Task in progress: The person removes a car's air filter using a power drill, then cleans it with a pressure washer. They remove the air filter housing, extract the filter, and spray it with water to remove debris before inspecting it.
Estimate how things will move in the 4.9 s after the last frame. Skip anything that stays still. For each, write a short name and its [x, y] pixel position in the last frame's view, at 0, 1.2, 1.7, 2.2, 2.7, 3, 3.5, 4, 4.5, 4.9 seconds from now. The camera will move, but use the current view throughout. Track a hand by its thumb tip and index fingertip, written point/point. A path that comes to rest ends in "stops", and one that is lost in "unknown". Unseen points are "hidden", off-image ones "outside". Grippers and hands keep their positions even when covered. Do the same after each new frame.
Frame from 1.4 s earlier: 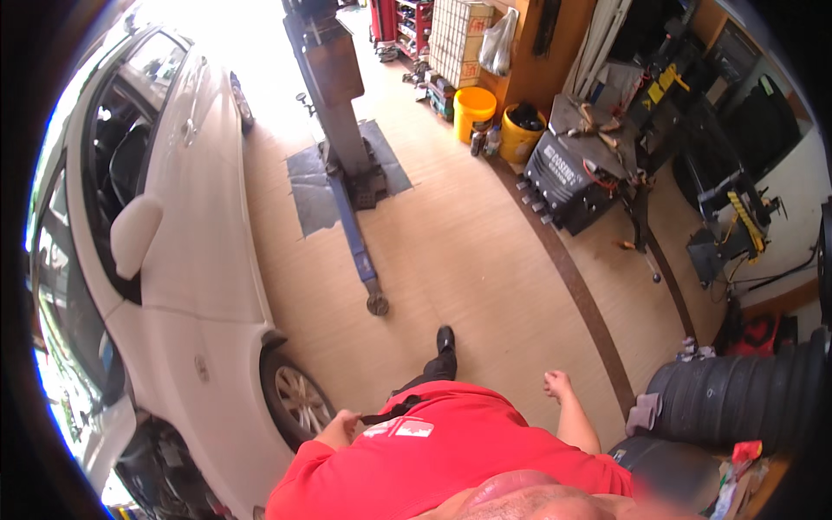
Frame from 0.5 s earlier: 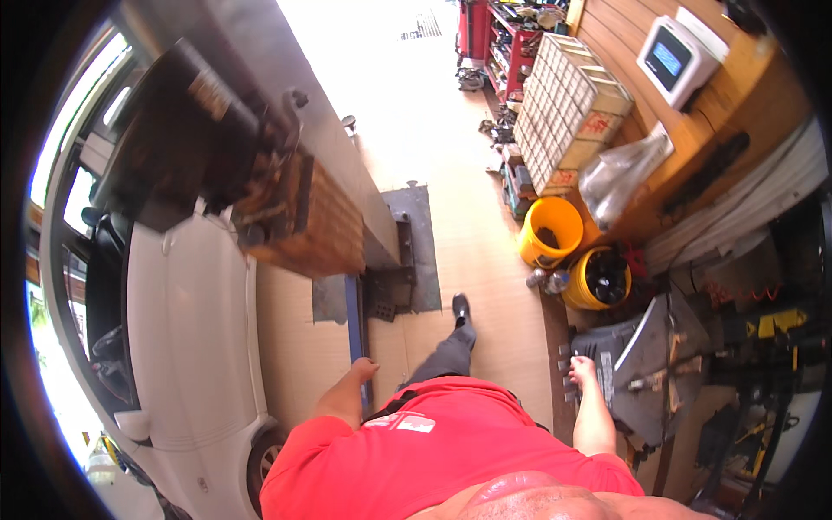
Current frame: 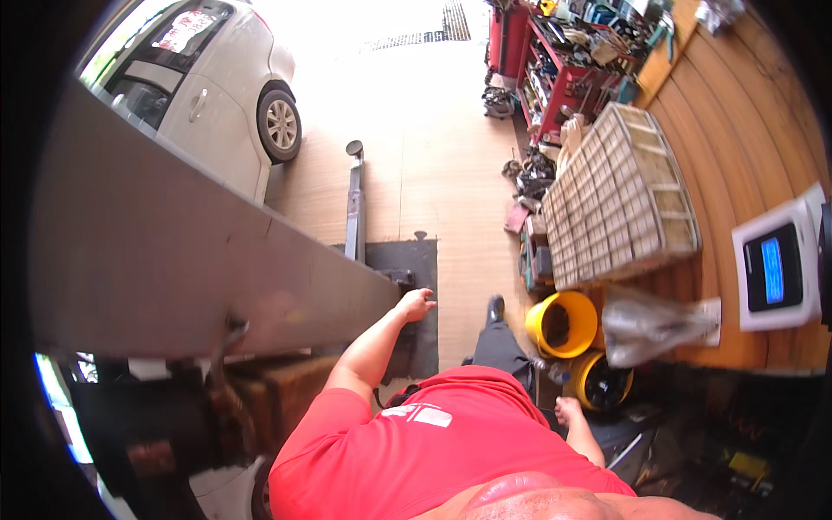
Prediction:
black cordless power drill: hidden hidden [558, 112] [559, 110] [551, 103] [520, 91] [403, 76] [420, 209] [424, 398] [433, 512]
left hand: [434, 305]/[429, 294] [371, 129]/[368, 136] [406, 147]/[403, 159] [412, 140]/[408, 152] [427, 141]/[425, 152] [430, 140]/[428, 150] [427, 148]/[421, 154] [497, 268]/[497, 278] [537, 297]/[541, 298] [549, 314]/[551, 306]
right hand: [556, 395]/[555, 400] [528, 123]/[532, 128] [550, 117]/[557, 121] [555, 109]/[563, 116] [545, 105]/[556, 108] [520, 96]/[528, 95] [434, 65]/[410, 66] [444, 182]/[434, 192] [454, 372]/[446, 394] [463, 502]/[458, 511]

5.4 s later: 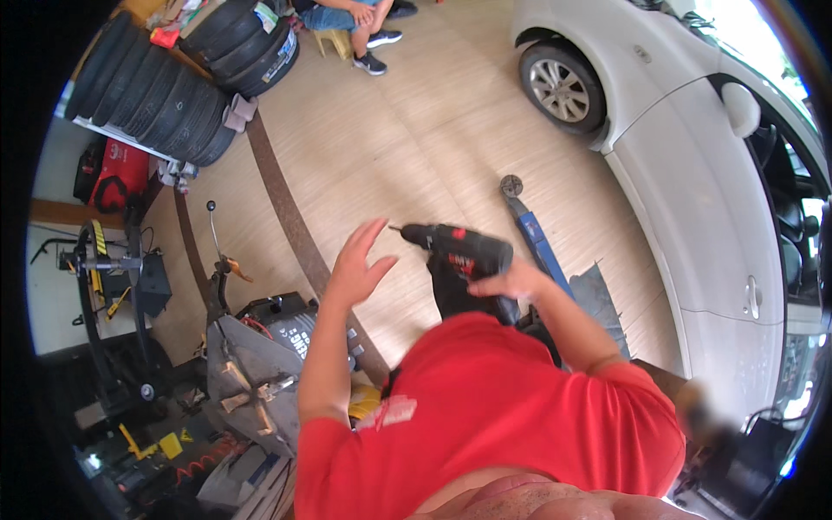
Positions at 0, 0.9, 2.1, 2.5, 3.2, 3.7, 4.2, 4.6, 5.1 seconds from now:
black cordless power drill: [468, 255] [462, 9] outside outside stops
left hand: [392, 259]/[382, 224] [435, 1]/outside outside outside outside/[588, 0] stops
right hand: [474, 289]/[461, 255] [457, 3]/[467, 11] outside outside outside stops

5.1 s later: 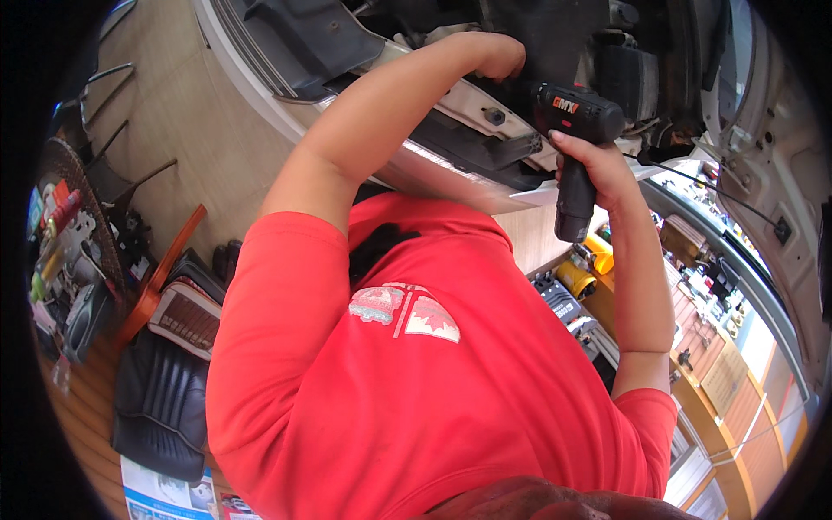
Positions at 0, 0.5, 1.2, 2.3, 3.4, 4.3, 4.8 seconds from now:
black cordless power drill: [580, 121] [577, 118] [576, 124] [573, 129] [629, 161] [629, 100] [622, 91]
left hand: [495, 78]/[509, 77] [495, 82]/[507, 83] [493, 75]/[509, 83] [496, 81]/[505, 82] [491, 80]/[486, 82] [488, 82]/[481, 79] [503, 83]/[503, 79]
right hand: [552, 139]/[555, 138] [556, 140]/[558, 137] [555, 148]/[559, 145] [554, 155]/[556, 148] [614, 181]/[610, 165] [612, 106]/[605, 108] [606, 103]/[601, 99]

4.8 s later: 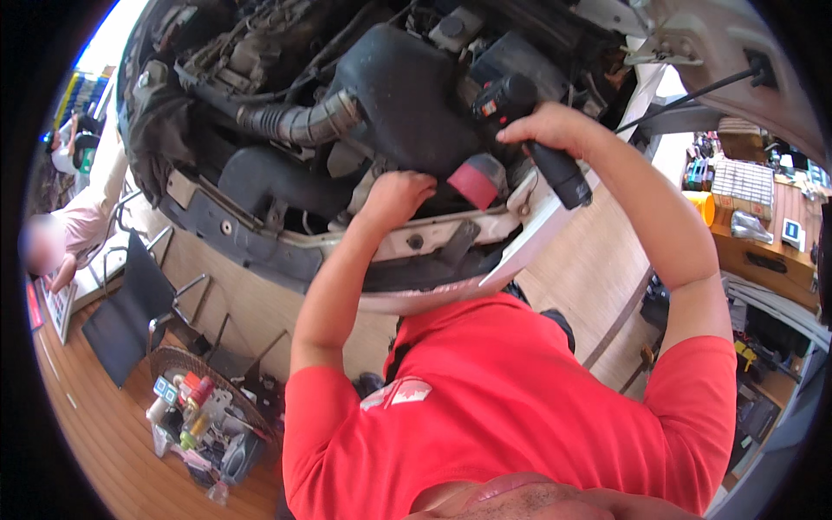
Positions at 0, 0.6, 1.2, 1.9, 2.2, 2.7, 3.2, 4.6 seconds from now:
black cordless power drill: [510, 107] [509, 117] [507, 117] [512, 106] [512, 104] [510, 104] [514, 106] [597, 204]
left hand: [428, 189]/[429, 183] outside outside [380, 156]/[378, 144] [389, 154]/[388, 141] [405, 147]/[404, 132] [454, 101]/[466, 91] [481, 67]/[473, 61]
right hand: [500, 138]/[504, 131] [499, 147]/[508, 140] [498, 145]/[508, 138] [509, 139]/[514, 134] [510, 137]/[514, 128] [512, 134]/[512, 122] [510, 141]/[510, 128] [579, 242]/[581, 218]

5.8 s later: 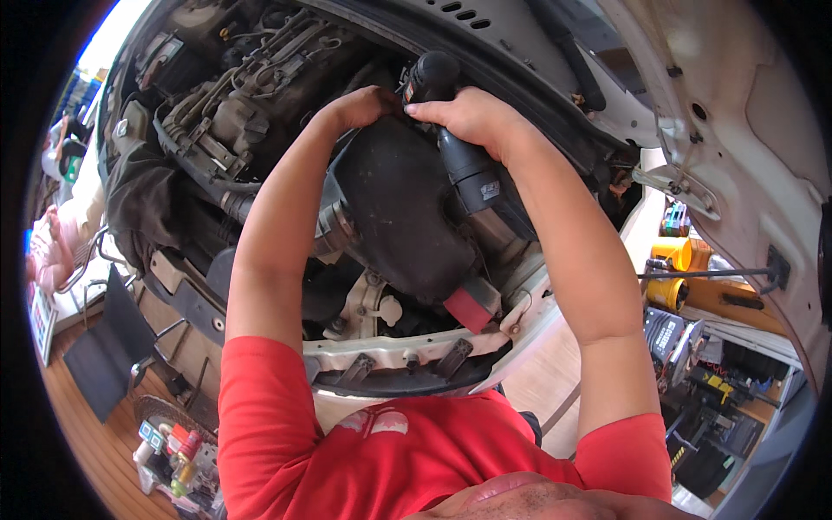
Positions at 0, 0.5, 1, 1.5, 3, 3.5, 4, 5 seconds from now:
right hand: [407, 113]/[426, 116] [408, 118]/[418, 112] [407, 118]/[424, 119] [408, 121]/[429, 119] [404, 119]/[422, 117] [407, 119]/[425, 118] [409, 120]/[425, 115] [416, 127]/[430, 120]

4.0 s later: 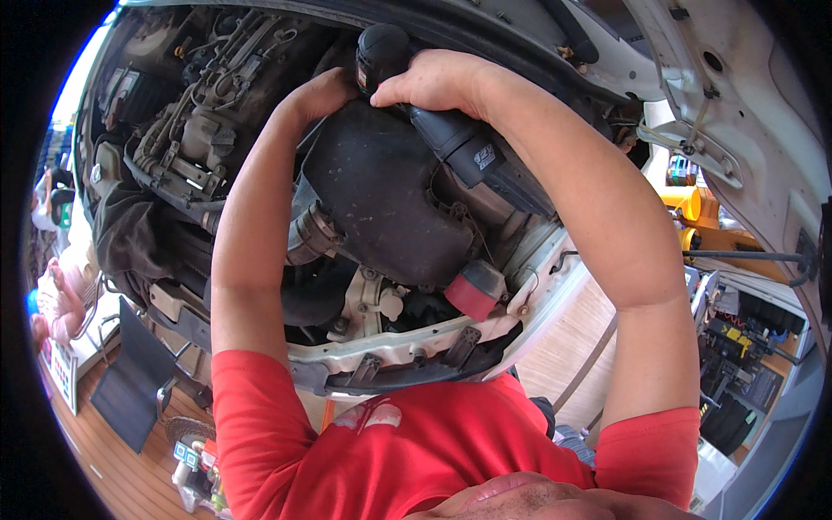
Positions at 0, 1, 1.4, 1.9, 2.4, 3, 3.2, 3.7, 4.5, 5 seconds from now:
black cordless power drill: [387, 61] [398, 70] [395, 70] [403, 71] [429, 94] [562, 256] [572, 262] [569, 275] stops
left hand: [366, 91]/[374, 86] [366, 98]/[381, 91] [367, 103]/[379, 92] [371, 106]/[381, 92] [374, 110]/[386, 97] [370, 99]/[371, 96] [376, 97]/[377, 94] [362, 95]/[360, 96] [369, 99]/[370, 96] [372, 95]/[371, 94]
right hand: [377, 103]/[397, 94] [386, 110]/[404, 99] [390, 111]/[407, 99] [394, 112]/[408, 98] [418, 137]/[429, 120] [547, 312]/[546, 256] [554, 319]/[551, 270] [559, 326]/[551, 281] [554, 325]/[546, 282] [556, 326]/[547, 289]

